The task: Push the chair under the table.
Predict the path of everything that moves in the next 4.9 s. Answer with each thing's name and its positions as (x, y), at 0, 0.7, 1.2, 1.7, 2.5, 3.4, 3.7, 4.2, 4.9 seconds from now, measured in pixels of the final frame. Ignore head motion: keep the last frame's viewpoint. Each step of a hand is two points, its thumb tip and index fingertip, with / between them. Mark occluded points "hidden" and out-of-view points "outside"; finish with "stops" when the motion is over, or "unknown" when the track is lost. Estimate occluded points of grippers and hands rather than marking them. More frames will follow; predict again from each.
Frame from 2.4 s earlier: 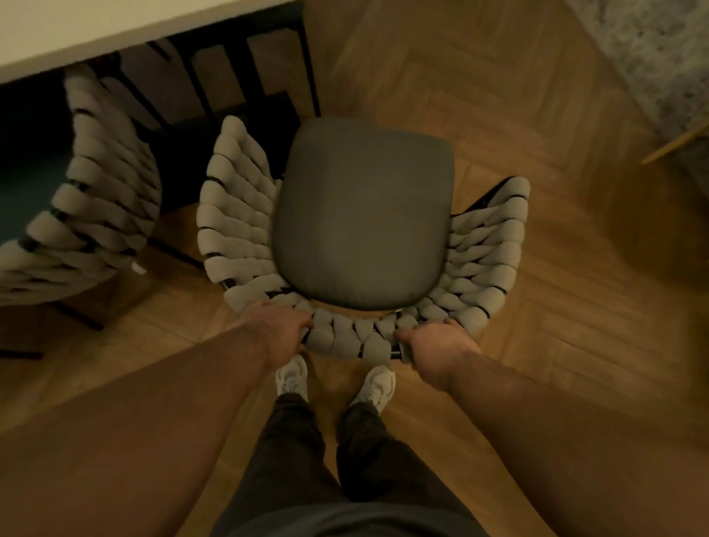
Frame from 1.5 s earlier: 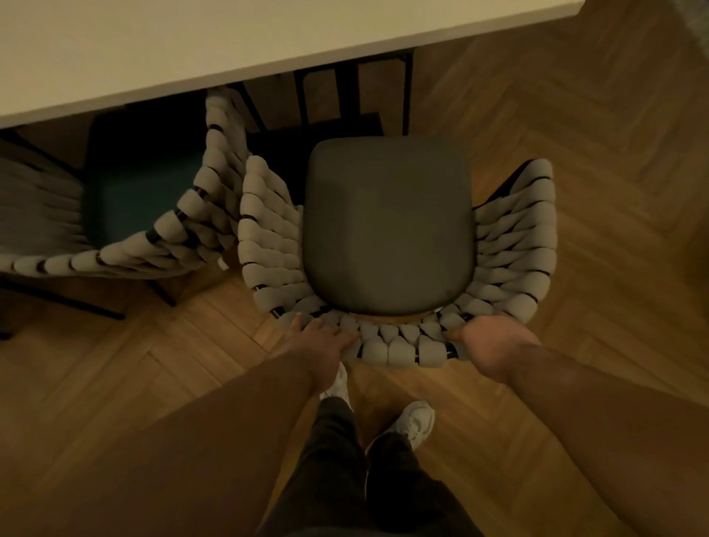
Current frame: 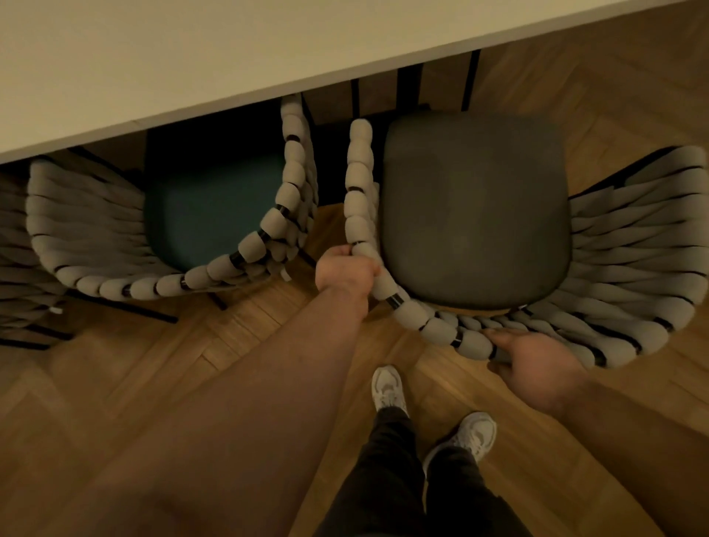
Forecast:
woven chair with gray seat: (487, 233) (469, 224) (473, 218) (466, 174) (460, 152) (476, 125) stops
left hand: (376, 268)/(354, 245) (392, 302)/(382, 284) (389, 307)/(396, 293) (415, 268)/(410, 247) (429, 241)/(420, 221) (699, 64)/(687, 69) outside outside outside
right hand: (486, 360)/(478, 322) (453, 350)/(458, 315) (533, 338)/(516, 337) (566, 250)/(542, 254) (561, 217)/(540, 213) outside outside outside outside

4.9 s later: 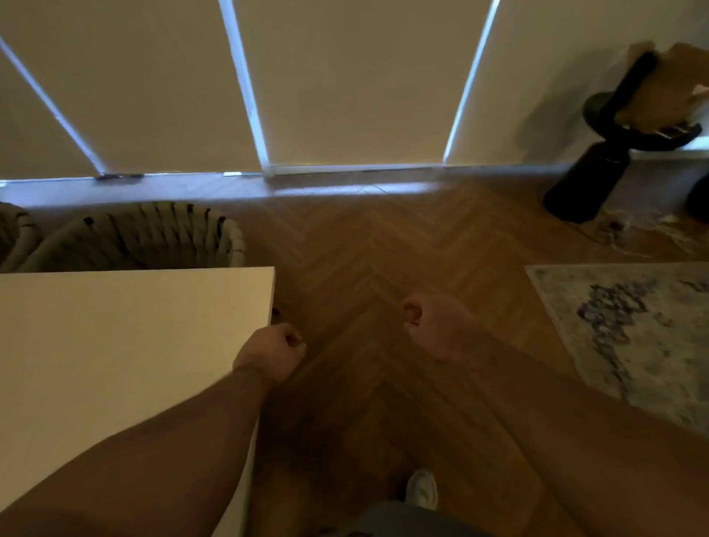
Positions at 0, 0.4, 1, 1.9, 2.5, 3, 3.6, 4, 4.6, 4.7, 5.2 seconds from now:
woven chair with green seat: (138, 240) (138, 240) (138, 240) (138, 240) (138, 240) (153, 238) (150, 231) (158, 226) (181, 215) (180, 217) (183, 223)
left hand: (305, 340)/(302, 339) (278, 261)/(266, 259) (227, 185)/(217, 189) (182, 163)/(175, 170) (187, 173)/(185, 183) (191, 197)/(187, 227) (183, 200)/(194, 221) (188, 198)/(202, 208) (202, 187)/(220, 195) (201, 189)/(219, 197) (216, 202)/(230, 216)
right hand: (406, 319)/(402, 302) (358, 234)/(351, 225) (287, 151)/(282, 149) (211, 113)/(199, 113) (161, 121)/(150, 128) (161, 176)/(145, 188) (169, 199)/(158, 221) (172, 202)/(168, 217) (185, 195)/(189, 209) (184, 197)/(188, 211) (198, 206)/(199, 217)

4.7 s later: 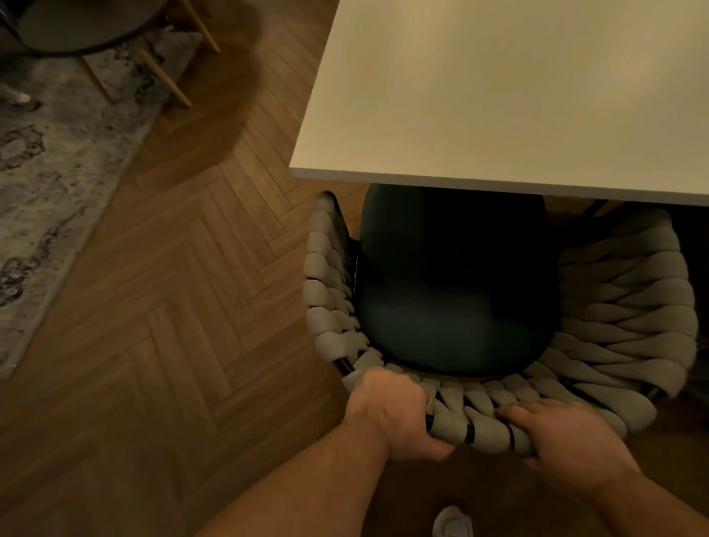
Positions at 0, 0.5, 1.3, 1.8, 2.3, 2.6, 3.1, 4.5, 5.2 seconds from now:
woven chair with green seat: (465, 308) (453, 293) (444, 294) (440, 289) (424, 282) (415, 274) stops
left hand: (453, 448)/(408, 422) (409, 388)/(382, 363) (407, 399)/(371, 375) (407, 388)/(376, 363) (410, 394)/(387, 370) (401, 397)/(392, 381) (610, 512)/(598, 475) outside outside
right hand: (499, 446)/(478, 397) (453, 395)/(446, 365) (446, 398)/(437, 364) (452, 388)/(450, 363) (474, 403)/(471, 361) (525, 467)/(529, 410) outside outside outside

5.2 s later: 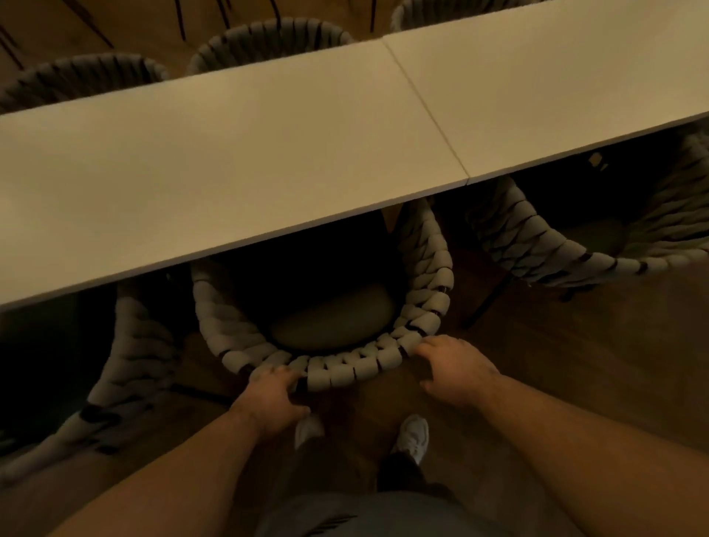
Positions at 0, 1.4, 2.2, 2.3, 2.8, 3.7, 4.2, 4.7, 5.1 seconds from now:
woven chair with gray seat: (323, 299) (335, 308) (365, 291) (365, 288) (372, 289) (367, 292) (481, 252) stops
left hand: (310, 404)/(304, 364) (314, 398)/(318, 369) (345, 375)/(344, 350) (346, 373)/(346, 348) (343, 368)/(344, 345) (335, 374)/(337, 347) (362, 380)/(359, 363) (384, 364)/(386, 350) (523, 333)/(527, 320)
right hand: (422, 378)/(408, 342) (416, 356)/(407, 345) (446, 346)/(435, 337) (447, 338)/(436, 329) (448, 337)/(435, 329) (445, 348)/(429, 332) (476, 365)/(455, 335) (514, 357)/(514, 333) (646, 385)/(656, 359)

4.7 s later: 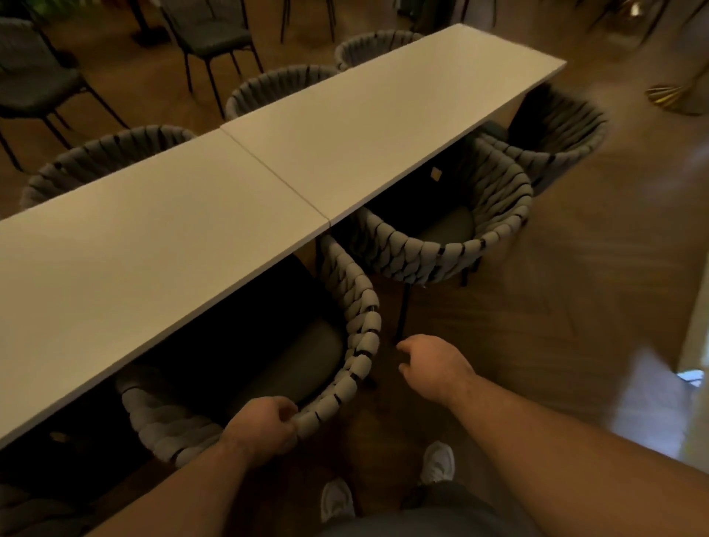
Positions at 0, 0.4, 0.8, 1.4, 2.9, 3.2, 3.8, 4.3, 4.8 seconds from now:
woven chair with gray seat: (438, 216) (438, 216) (438, 216) (438, 216) (447, 224) (448, 232) (439, 237) (436, 234) (432, 233)
left hand: (300, 419)/(301, 404) (403, 335)/(404, 322) (487, 305)/(479, 283) (488, 257)/(475, 238) (470, 254)/(448, 246) (470, 267)/(447, 261) (465, 273)/(446, 273) (451, 270)/(438, 262) (446, 273)/(434, 266)
right hand: (404, 359)/(400, 337) (498, 336)/(500, 313) (598, 298)/(594, 278) (565, 253)/(558, 235) (520, 220)/(503, 224) (523, 237)/(502, 241) (512, 234)/(490, 238) (506, 235)/(484, 235) (503, 231)/(488, 234)

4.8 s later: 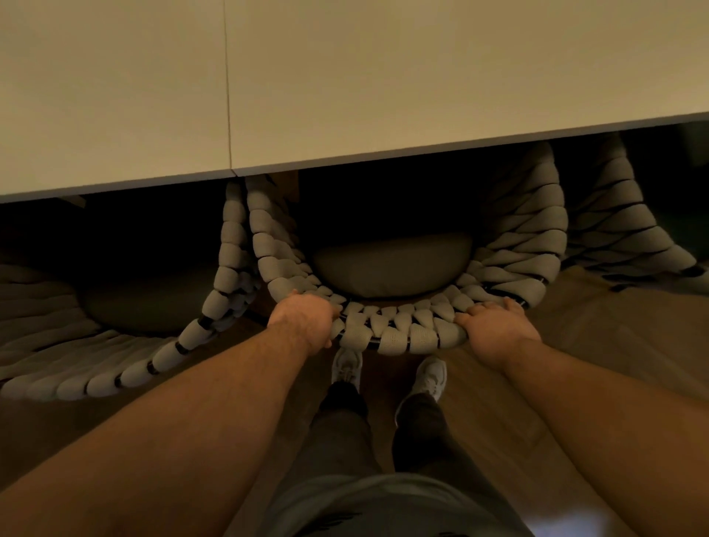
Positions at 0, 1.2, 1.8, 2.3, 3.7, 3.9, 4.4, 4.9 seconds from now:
woven chair with gray seat: (401, 255) (456, 224) stops
woven chair with green seat: (648, 216) (648, 216) (648, 216) (648, 216) (638, 224) (633, 225) (648, 229) (666, 226)
left hand: (328, 336)/(335, 310) (635, 341)/(624, 325) outside outside outside outside outside outside
right hand: (468, 332)/(454, 316) outside outside outside outside outside outside outside

